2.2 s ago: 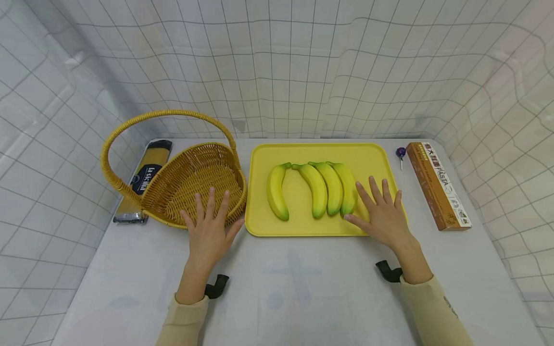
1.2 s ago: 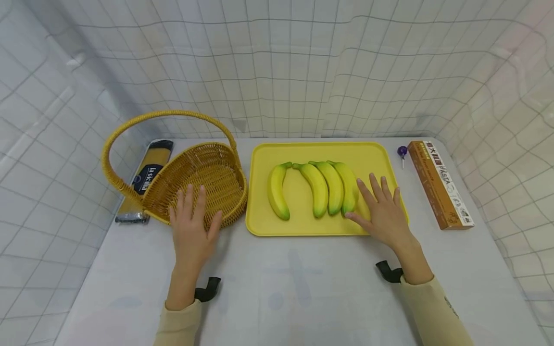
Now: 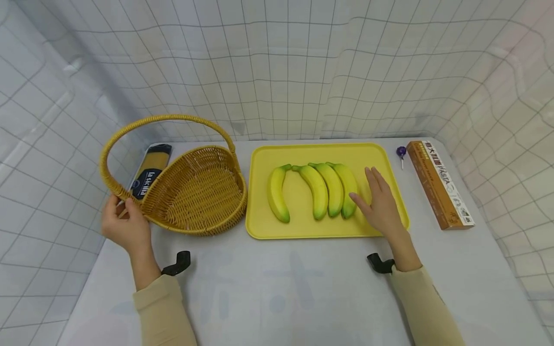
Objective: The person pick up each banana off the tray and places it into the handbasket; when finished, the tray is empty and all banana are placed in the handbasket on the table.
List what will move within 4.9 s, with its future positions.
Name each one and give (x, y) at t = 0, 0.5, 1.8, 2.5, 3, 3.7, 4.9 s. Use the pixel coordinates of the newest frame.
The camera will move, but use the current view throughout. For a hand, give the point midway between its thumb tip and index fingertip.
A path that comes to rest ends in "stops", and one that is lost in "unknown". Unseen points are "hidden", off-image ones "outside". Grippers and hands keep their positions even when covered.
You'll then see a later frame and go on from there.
yellow banana with green tips: (348, 185) (348, 185) (348, 185) (349, 184) (351, 183) (353, 182) (316, 176)
right hand: (349, 182) (347, 179) (344, 187) (343, 186) (347, 185) (350, 184) (313, 180)

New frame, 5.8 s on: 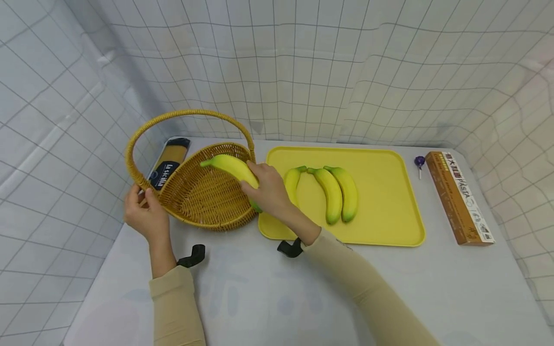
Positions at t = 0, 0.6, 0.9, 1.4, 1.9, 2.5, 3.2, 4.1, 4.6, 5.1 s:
yellow banana with green tips: (238, 169) (214, 170) (217, 171) (219, 173) (220, 177) (220, 178) (225, 179) stops
right hand: (237, 171) (214, 169) (216, 170) (219, 171) (220, 174) (220, 172) (216, 174) (317, 181) (355, 174) (352, 177)

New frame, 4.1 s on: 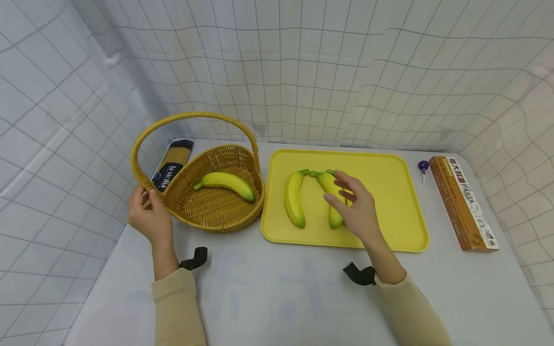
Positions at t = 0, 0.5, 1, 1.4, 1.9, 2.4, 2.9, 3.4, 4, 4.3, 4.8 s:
yellow banana with green tips: (348, 194) (348, 194) (348, 194) (348, 194) (348, 194) (348, 194) (348, 194) (352, 193) (354, 192) (357, 189) (355, 185)
right hand: (321, 184) (359, 177) (356, 180) (354, 184) (351, 188) (348, 192) (346, 192) (346, 193) (349, 192) (352, 190) (349, 186)

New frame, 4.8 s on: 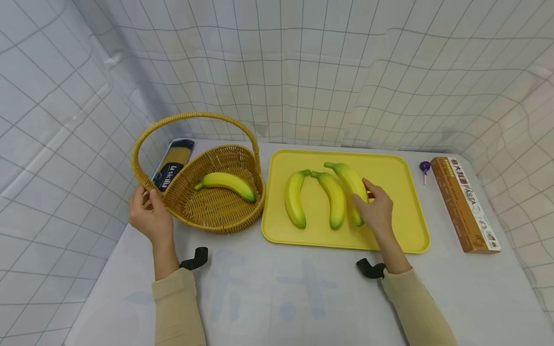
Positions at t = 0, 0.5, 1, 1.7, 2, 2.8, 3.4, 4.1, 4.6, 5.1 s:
yellow banana with green tips: (356, 185) (338, 181) (291, 179) (223, 177) (216, 177) (218, 186) (220, 187) stops
right hand: (350, 187) (331, 182) (287, 181) (221, 177) (214, 178) (213, 185) (216, 187) (218, 189) stops

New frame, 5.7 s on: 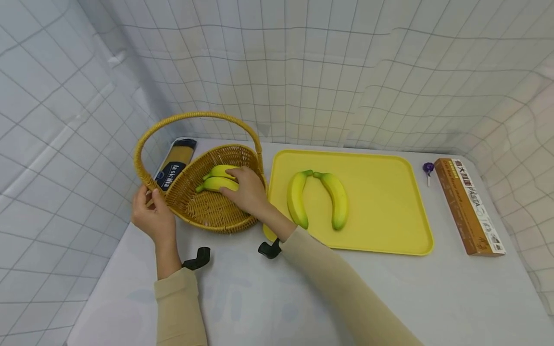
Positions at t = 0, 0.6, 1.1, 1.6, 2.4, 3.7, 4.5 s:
right hand: (214, 180) (245, 192) (302, 188) (326, 184) (337, 184) (334, 191) (332, 193)

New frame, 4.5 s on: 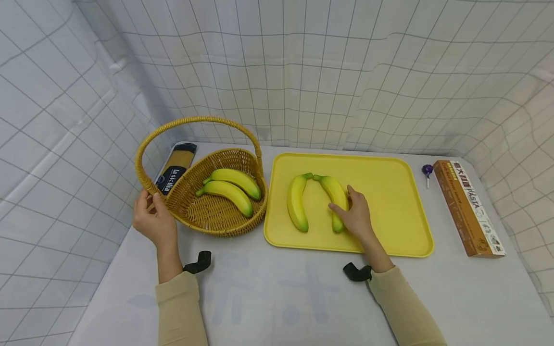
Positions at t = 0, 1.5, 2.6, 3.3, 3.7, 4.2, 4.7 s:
yellow banana with green tips: (338, 198) (340, 195) (306, 188) (242, 188) (223, 187) (220, 194) (218, 195)
right hand: (331, 195) (333, 193) (300, 191) (235, 187) (216, 186) (211, 191) (210, 194)

